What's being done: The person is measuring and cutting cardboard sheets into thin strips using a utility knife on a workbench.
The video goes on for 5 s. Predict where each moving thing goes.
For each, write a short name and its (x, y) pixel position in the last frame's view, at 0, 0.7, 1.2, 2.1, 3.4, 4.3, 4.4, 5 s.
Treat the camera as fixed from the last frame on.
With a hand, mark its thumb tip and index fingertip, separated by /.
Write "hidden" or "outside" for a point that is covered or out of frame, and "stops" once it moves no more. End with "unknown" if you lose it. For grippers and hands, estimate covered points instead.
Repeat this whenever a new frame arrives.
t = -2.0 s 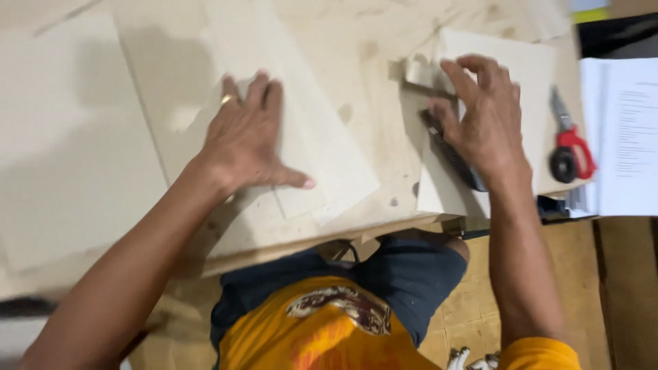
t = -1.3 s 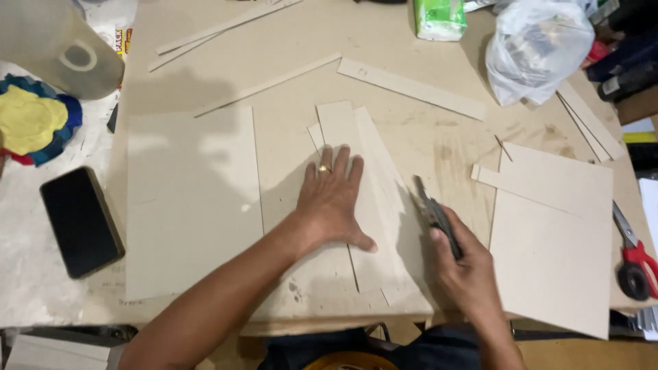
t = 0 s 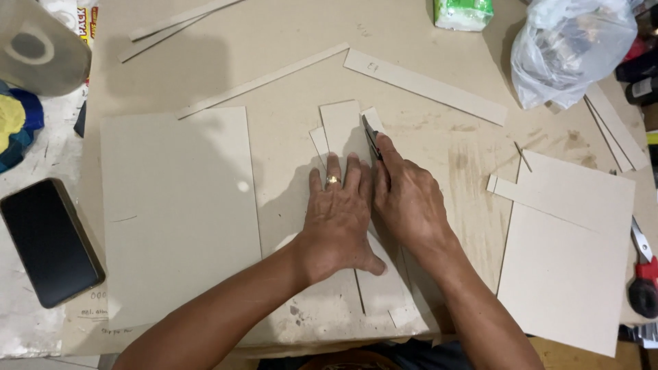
utility knife: (377, 150) (415, 322) (421, 348) (380, 151) (418, 336) (386, 154) (385, 153) (386, 174)
right hand: (381, 168)/(379, 140) (417, 363)/(422, 317) outside/(433, 346) (385, 169)/(384, 139) outside/(426, 333) (391, 171)/(389, 138) (389, 168)/(387, 137) (383, 191)/(378, 159)

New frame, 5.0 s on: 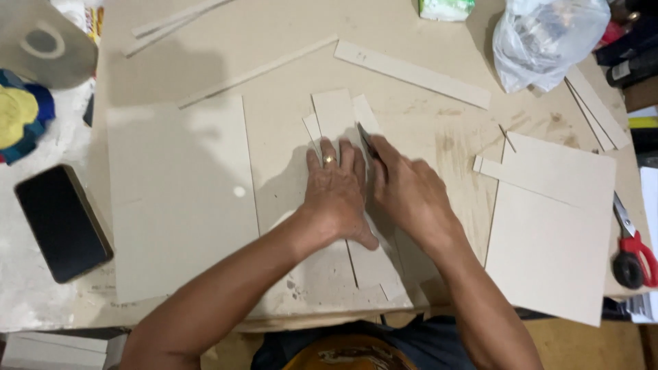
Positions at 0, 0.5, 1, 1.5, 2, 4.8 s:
utility knife: (373, 152) (405, 292) (448, 277) (370, 130) (370, 145) (473, 226)
right hand: (371, 168)/(367, 140) (411, 333)/(413, 286) (446, 311)/(452, 267) (375, 146)/(373, 118) (368, 158)/(367, 129) (477, 244)/(484, 230)

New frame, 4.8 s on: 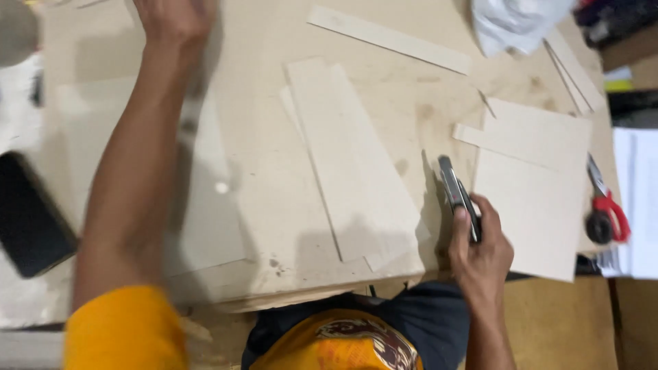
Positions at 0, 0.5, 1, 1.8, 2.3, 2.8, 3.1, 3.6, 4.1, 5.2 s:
utility knife: (459, 197) (479, 203) stops
small cardboard strip with pen marks: (506, 148) (506, 148) (534, 169) (438, 237) (437, 232) stops
wide long cardboard strip: (332, 154) (332, 154) (343, 149) (321, 166) (335, 167) (337, 168) (337, 168) (338, 161) (339, 170) (338, 170)
right hand: (462, 215)/(470, 201) (507, 171)/(508, 160) (526, 169)/(513, 155) (400, 249)/(396, 234) (400, 246)/(393, 231) stops

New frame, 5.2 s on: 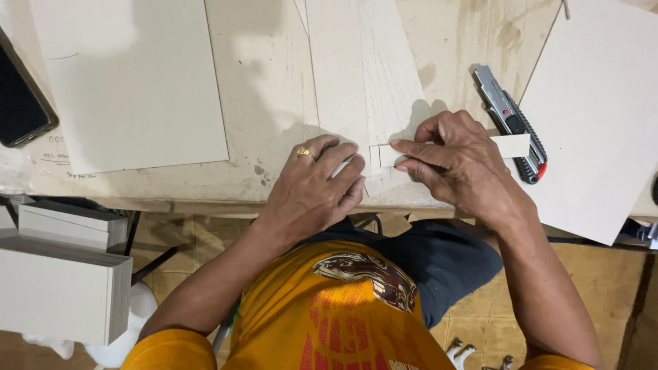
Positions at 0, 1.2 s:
small cardboard strip with pen marks: (449, 151) (456, 114)
wide long cardboard strip: (338, 67) (336, 52)
right hand: (402, 171)/(392, 142) (401, 130)/(397, 111)

